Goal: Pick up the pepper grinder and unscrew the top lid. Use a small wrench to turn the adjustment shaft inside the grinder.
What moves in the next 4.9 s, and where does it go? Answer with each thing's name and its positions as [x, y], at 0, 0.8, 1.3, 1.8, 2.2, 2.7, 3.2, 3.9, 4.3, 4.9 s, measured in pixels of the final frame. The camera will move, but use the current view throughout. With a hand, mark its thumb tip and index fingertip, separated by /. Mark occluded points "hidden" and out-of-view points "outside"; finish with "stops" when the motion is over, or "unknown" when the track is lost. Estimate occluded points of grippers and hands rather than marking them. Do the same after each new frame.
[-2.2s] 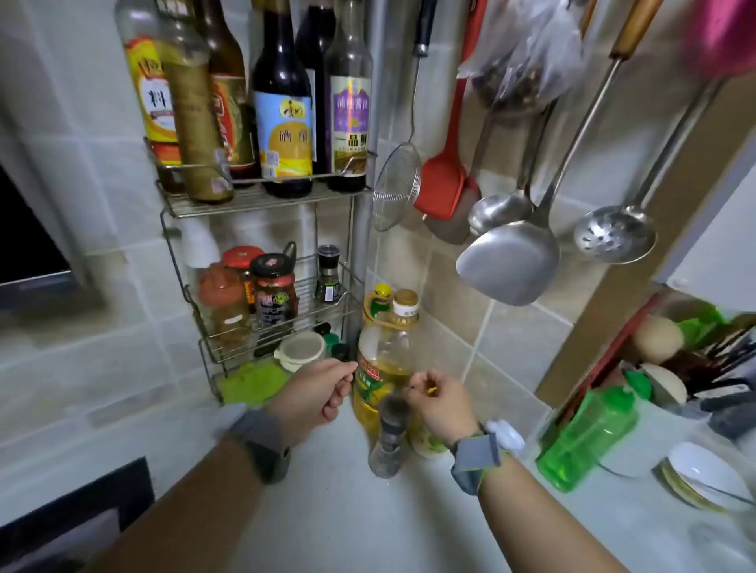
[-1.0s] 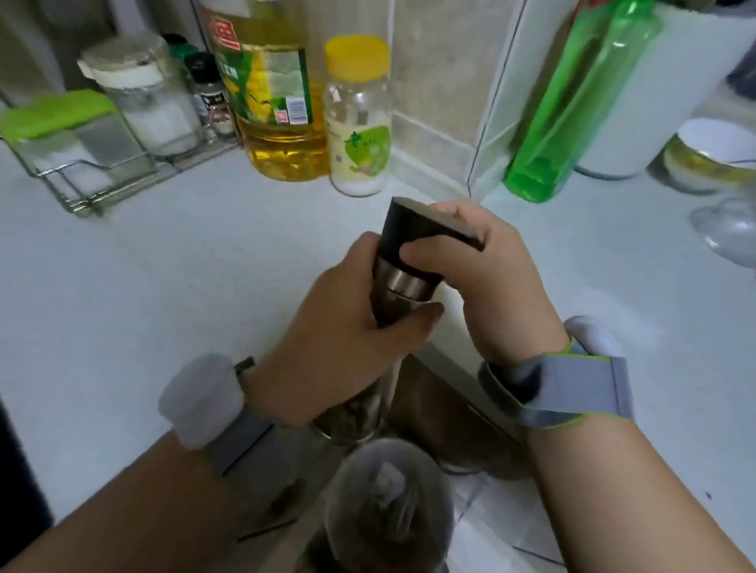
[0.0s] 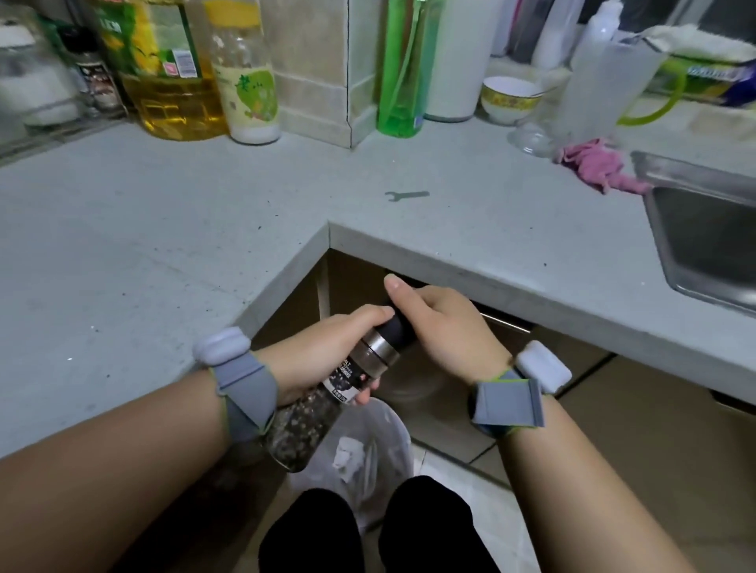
glass pepper grinder with black head: [343, 382] [341, 383] [355, 354] [341, 320] [341, 320] [340, 319] [340, 322] [356, 275] [353, 264] [349, 258]
round clear plastic lid: [410, 284] [415, 330] [448, 270] [420, 214] [418, 218] [404, 215] stops
small flat metal wrench: [408, 195] [408, 195] [408, 195] [408, 195] [408, 195] [408, 195] [410, 192] [393, 213] [397, 227] [367, 223]
left hand: [396, 309]/[391, 357] [408, 324]/[379, 369] [383, 281]/[385, 342] [340, 238]/[378, 290] [340, 237]/[377, 288] [339, 237]/[378, 289] [342, 238]/[380, 289] [393, 297]/[376, 238] [375, 288]/[367, 217] [374, 281]/[346, 230]
right hand: [384, 274]/[421, 330] [402, 316]/[387, 331] [449, 251]/[414, 246] [396, 229]/[426, 200] [399, 232]/[423, 199] [422, 193]/[427, 183] [422, 197]/[429, 201] [425, 220]/[420, 217] [431, 224]/[430, 220] [394, 225]/[404, 232]

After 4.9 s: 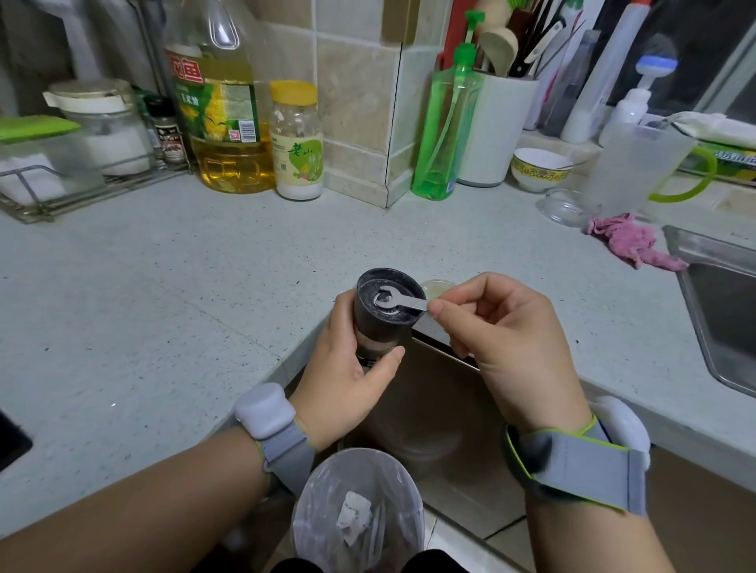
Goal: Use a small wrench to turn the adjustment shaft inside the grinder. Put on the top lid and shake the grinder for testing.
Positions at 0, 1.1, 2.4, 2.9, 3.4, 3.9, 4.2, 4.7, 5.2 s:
glass pepper grinder with black head: [382, 325] [370, 337] [358, 329] [348, 317] [356, 334] stops
small flat metal wrench: [405, 301] [399, 305] [370, 312] [352, 313] [395, 284] [474, 287] [467, 270] [462, 258] [457, 245]
left hand: [404, 349]/[381, 297] [409, 351]/[386, 321] [397, 334]/[375, 305] [367, 308]/[362, 310] [391, 340]/[363, 307] [397, 347]/[371, 311] stops
right hand: [431, 303]/[440, 310] [419, 310]/[432, 317] [379, 324]/[396, 343] [359, 331]/[375, 346] [420, 283]/[432, 309] [480, 283]/[495, 300] [475, 269]/[482, 278] [449, 237]/[452, 242] [462, 239]/[459, 239]

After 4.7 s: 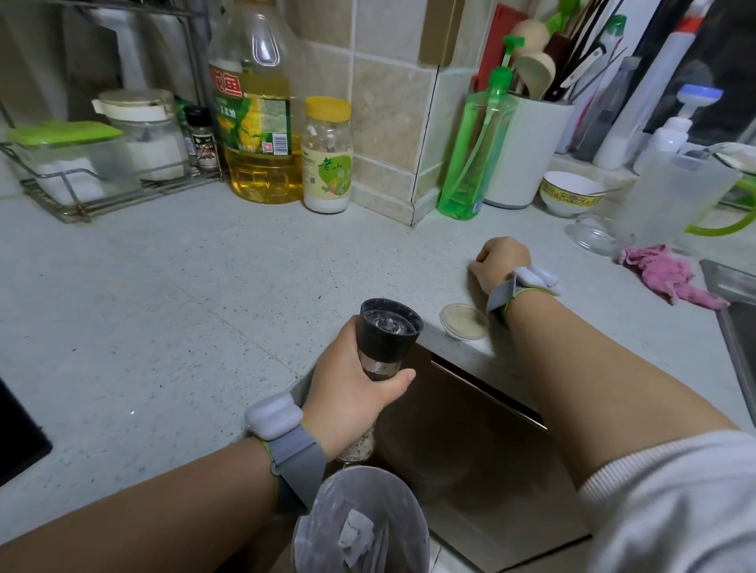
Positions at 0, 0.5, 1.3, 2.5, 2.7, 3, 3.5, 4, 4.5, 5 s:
glass pepper grinder with black head: [382, 360] [381, 360] [384, 365] [389, 378] [391, 379] [385, 380] [383, 381] [388, 403] [409, 392] [444, 414]
round clear plastic lid: [464, 320] [464, 320] [468, 325] [418, 338] [413, 340] [403, 331] [392, 319] [387, 313] [374, 325] [385, 384]
left hand: [418, 370]/[392, 330] [418, 370]/[394, 336] [420, 378]/[395, 339] [426, 394]/[414, 336] [426, 393]/[414, 337] [421, 391]/[410, 338] [419, 384]/[418, 346] [420, 384]/[422, 361] [407, 331]/[418, 343] [426, 452]/[429, 399]
right hand: [475, 260]/[477, 265] [489, 263]/[485, 263] [452, 339]/[483, 296] [406, 346]/[433, 287] [401, 345]/[426, 291] [390, 342]/[419, 295] [392, 321]/[411, 297] [417, 309]/[409, 307] [412, 470]/[430, 417] [502, 458]/[476, 395]

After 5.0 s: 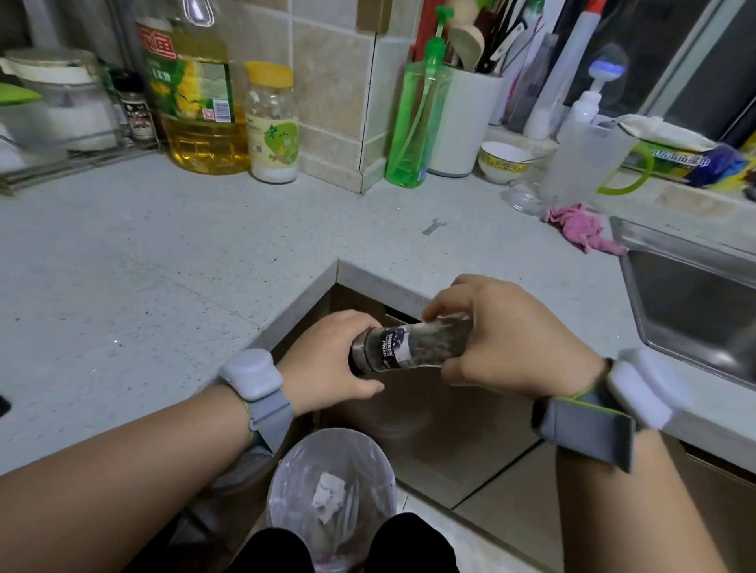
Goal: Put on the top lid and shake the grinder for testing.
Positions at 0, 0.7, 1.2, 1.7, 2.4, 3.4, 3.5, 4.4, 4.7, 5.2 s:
glass pepper grinder with black head: [396, 346] [382, 308] [393, 306] [385, 281] [385, 292] [393, 334] [396, 329] [387, 343] [376, 359] [371, 335]
round clear plastic lid: [342, 314] [369, 404] hidden hidden hidden hidden hidden [325, 300] [351, 296] [371, 321]
left hand: [382, 384]/[384, 340] [394, 391]/[413, 371] [402, 380]/[402, 348] [388, 354]/[372, 311] [374, 351]/[348, 322] [377, 389]/[372, 338] [373, 378]/[365, 327] [368, 303]/[308, 264] [387, 314]/[351, 277] [405, 349]/[386, 307]
right hand: [442, 368]/[420, 324] [363, 290]/[313, 245] [357, 291]/[368, 262] [353, 278]/[377, 252] [343, 313]/[375, 284] [417, 284]/[431, 277] [427, 266]/[445, 281] [434, 345]/[420, 366] [400, 374]/[369, 399] [404, 325]/[388, 322]

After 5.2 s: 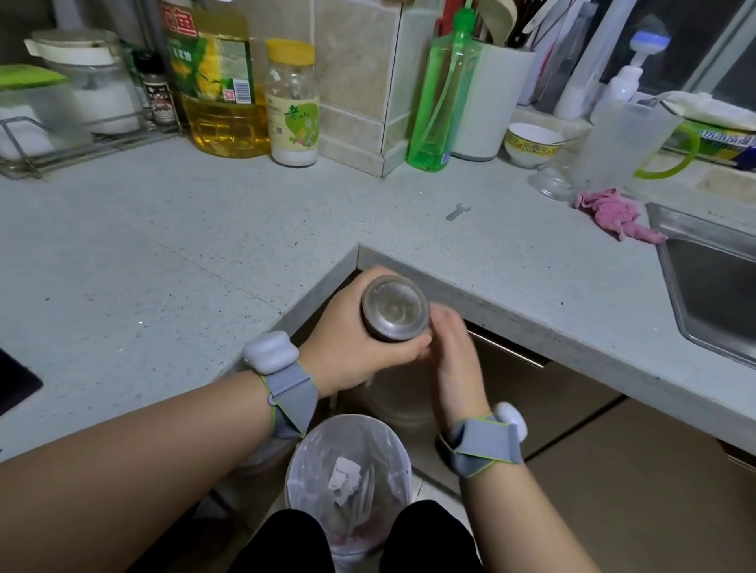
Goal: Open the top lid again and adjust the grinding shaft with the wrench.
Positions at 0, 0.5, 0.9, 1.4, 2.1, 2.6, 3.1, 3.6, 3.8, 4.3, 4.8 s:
glass pepper grinder with black head: [395, 321] [387, 359] [374, 375] [381, 371] [387, 334] [375, 360] [361, 362] [365, 368] [370, 354] [370, 349] [372, 338]
round clear plastic lid: [395, 307] [418, 313] [423, 307] [432, 286] [480, 301] [413, 300] [396, 281] [413, 249] [417, 249] [427, 249] [427, 249]
left hand: [430, 337]/[411, 293] [420, 351]/[425, 301] [406, 315]/[424, 332] [410, 304]/[419, 352] [387, 278]/[415, 283] [377, 275]/[426, 303] [379, 259]/[420, 307] [380, 263]/[415, 321] [393, 265]/[402, 316] [420, 289]/[403, 289] [414, 296]/[406, 285]
right hand: [428, 312]/[411, 308] [400, 323]/[412, 302] [405, 310]/[411, 296] [446, 272]/[433, 310] [492, 279]/[442, 277] [396, 309]/[392, 279] [385, 287]/[378, 272] [431, 219]/[388, 263] [428, 221]/[432, 239] [430, 210]/[437, 219] [470, 214]/[472, 215]

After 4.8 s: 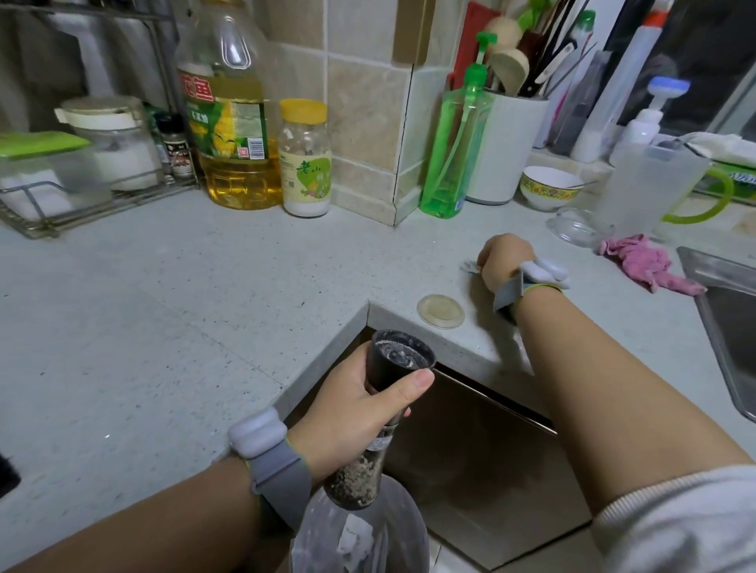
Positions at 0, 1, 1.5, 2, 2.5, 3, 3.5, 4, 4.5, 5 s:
glass pepper grinder with black head: [378, 425] [399, 383] [403, 401] [410, 405] [393, 411] [399, 447] [386, 444] [382, 433] [377, 408] [363, 421]
round clear plastic lid: [441, 311] [441, 311] [441, 311] [441, 311] [441, 311] [441, 311] [441, 311] [441, 311] [438, 313] [404, 365]
small flat metal wrench: [471, 267] [429, 366] [425, 395] [445, 387] [428, 394] [441, 419] [462, 325] [491, 306] [495, 313] [502, 325]
left hand: [425, 379]/[417, 360] [449, 411]/[424, 350] [441, 429]/[415, 368] [443, 429]/[438, 365] [437, 430]/[431, 378] [448, 481]/[440, 457] [438, 432]/[428, 413] [440, 417]/[421, 381] [430, 398]/[411, 363] [430, 395]/[437, 343]
right hand: [486, 265]/[488, 264] [440, 366]/[443, 366] [438, 381]/[437, 381] [458, 374]/[454, 373] [438, 385]/[437, 387] [449, 406]/[438, 399] [473, 321]/[470, 319] [509, 303]/[501, 308] [422, 319]/[451, 285] [409, 388]/[411, 320]

